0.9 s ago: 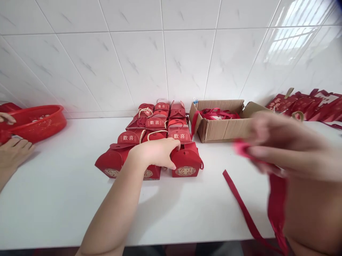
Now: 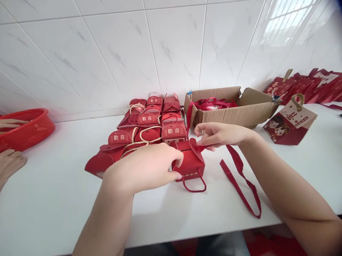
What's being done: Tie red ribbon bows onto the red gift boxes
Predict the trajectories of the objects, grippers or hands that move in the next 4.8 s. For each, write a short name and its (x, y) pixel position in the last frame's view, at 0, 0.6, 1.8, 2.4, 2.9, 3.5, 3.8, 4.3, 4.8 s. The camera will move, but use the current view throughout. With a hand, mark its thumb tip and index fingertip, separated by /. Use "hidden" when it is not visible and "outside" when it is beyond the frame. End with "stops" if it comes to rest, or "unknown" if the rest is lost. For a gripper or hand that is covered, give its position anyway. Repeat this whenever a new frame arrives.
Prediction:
red satin ribbon: (249, 185) (250, 183) (230, 177) (217, 138) (211, 159) (209, 161) (208, 161) stops
left hand: (177, 173)/(167, 175) (186, 156)/(179, 154) (190, 131)/(187, 138) (184, 153)/(174, 151) (177, 147)/(175, 125) (172, 151)/(171, 126) (174, 151)/(173, 130) (171, 150)/(173, 135) unknown
right hand: (198, 145)/(199, 139) (200, 144)/(199, 140) (195, 128)/(190, 137) (275, 82)/(271, 91) (192, 130)/(191, 127) (187, 142)/(186, 142) (187, 140)/(185, 141) (187, 142)/(185, 145) (183, 142)/(183, 144)

